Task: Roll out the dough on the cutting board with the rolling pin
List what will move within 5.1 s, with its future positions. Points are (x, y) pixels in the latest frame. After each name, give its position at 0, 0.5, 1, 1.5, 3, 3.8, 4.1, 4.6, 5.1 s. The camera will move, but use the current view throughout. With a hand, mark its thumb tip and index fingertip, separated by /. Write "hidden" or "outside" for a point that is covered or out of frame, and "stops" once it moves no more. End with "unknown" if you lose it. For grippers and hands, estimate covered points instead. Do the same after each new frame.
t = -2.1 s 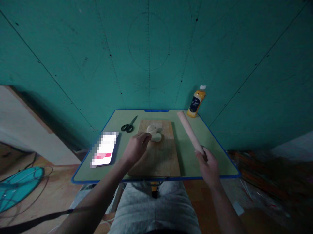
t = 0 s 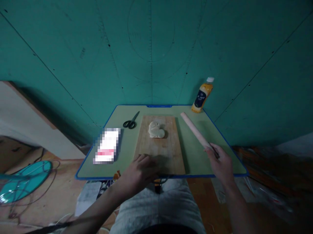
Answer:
wooden rolling pin: (198, 135) (197, 135) (197, 135) (196, 136) (195, 136) (195, 137) (196, 136) (173, 135) (164, 142)
piece of pale dough: (156, 131) (156, 131) (156, 131) (156, 131) (156, 131) (158, 131) (158, 131) (158, 146) (157, 148)
left hand: (157, 177)/(159, 171) (156, 164)/(158, 165) (153, 124)/(154, 126) (152, 124)/(153, 126) (176, 170)/(178, 160) (161, 138)/(154, 119) (160, 138)/(159, 125) (161, 156)/(167, 151) (149, 127)/(151, 125)
right hand: (206, 147)/(206, 145) (206, 148)/(206, 145) (206, 148)/(205, 145) (205, 149)/(204, 146) (204, 149)/(204, 145) (204, 149)/(204, 145) (205, 149)/(205, 146) (185, 148)/(183, 142) (174, 150)/(173, 144)

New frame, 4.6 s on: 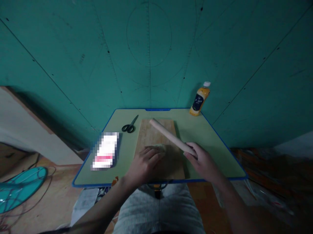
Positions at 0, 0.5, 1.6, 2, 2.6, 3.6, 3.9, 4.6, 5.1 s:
wooden rolling pin: (173, 138) (163, 146) (161, 150) (163, 151) (178, 125) (160, 143) (161, 148) (161, 157) (161, 145)
left hand: (161, 160)/(166, 155) (149, 131)/(151, 129) (160, 133)/(159, 123) (159, 135)/(159, 124) (158, 156)/(159, 146) (136, 132)/(140, 120) (151, 140)/(152, 134) (152, 153)/(152, 144) (154, 133)/(149, 130)
right hand: (185, 152)/(182, 145) (173, 154)/(173, 148) (166, 158)/(167, 149) (167, 158)/(171, 150) (185, 140)/(183, 146) (174, 146)/(179, 149) (173, 141)/(173, 143) (175, 149)/(172, 142) unknown

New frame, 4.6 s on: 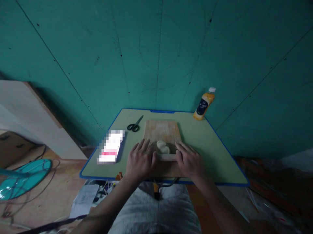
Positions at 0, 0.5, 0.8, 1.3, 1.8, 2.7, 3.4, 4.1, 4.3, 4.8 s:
wooden rolling pin: (164, 157) (164, 146) (164, 142) (164, 139) (164, 143) (163, 157) (163, 149) (163, 139) (162, 138) (161, 145)
left hand: (155, 152)/(156, 144) (158, 133)/(153, 130) (156, 127)/(151, 128) (154, 125)/(151, 126) (153, 132)/(149, 128) (153, 160)/(152, 148) (156, 147)/(152, 141) (153, 130)/(149, 134) (153, 130)/(149, 130) (152, 140)/(151, 142)

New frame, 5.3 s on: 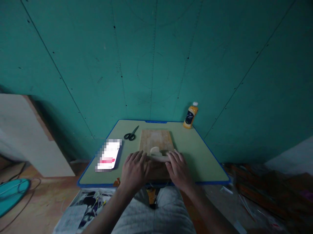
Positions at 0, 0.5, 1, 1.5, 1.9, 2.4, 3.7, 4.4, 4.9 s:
wooden rolling pin: (157, 159) (160, 159) (158, 163) (158, 169) (158, 164) (157, 157) (157, 149) (157, 151) (157, 153)
left hand: (149, 160)/(147, 154) (150, 151)/(153, 146) (150, 155)/(149, 145) (150, 162)/(150, 152) (151, 156)/(150, 151) (150, 145)/(147, 146) (148, 130)/(146, 132) (150, 137)/(147, 139) (149, 141)/(146, 144)
right hand: (167, 162)/(166, 153) (167, 154)/(166, 152) (167, 155)/(164, 148) (167, 162)/(164, 154) (168, 153)/(170, 158) (166, 143)/(168, 147) (164, 132)/(165, 134) (165, 137)/(165, 139) (163, 140)/(164, 142)

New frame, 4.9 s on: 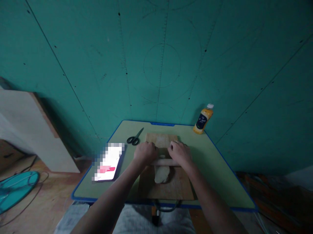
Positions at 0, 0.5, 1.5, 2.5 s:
wooden rolling pin: (162, 162) (162, 164) (161, 169) (160, 175)
left hand: (154, 147)/(151, 150) (157, 152)/(151, 155) (155, 165)/(152, 165) (153, 169)/(149, 174)
right hand: (170, 147)/(170, 148) (171, 151)/(172, 155) (173, 164)/(172, 166) (170, 178)/(172, 178)

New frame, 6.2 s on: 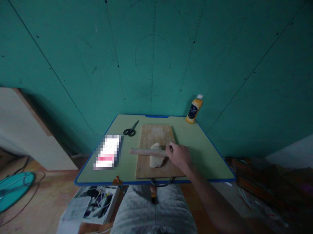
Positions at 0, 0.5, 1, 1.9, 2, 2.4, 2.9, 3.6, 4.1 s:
wooden rolling pin: (153, 152) (152, 153) (154, 152) (158, 143) (158, 142) (157, 144) (154, 152) (156, 146) (156, 143)
right hand: (168, 147)/(169, 150) (168, 147)/(169, 150) (169, 146)/(170, 149) (166, 132)/(165, 134) (165, 131)/(165, 132) (163, 137)/(165, 135) (162, 155)/(161, 149) (163, 140)/(163, 140) (161, 133)/(163, 132)

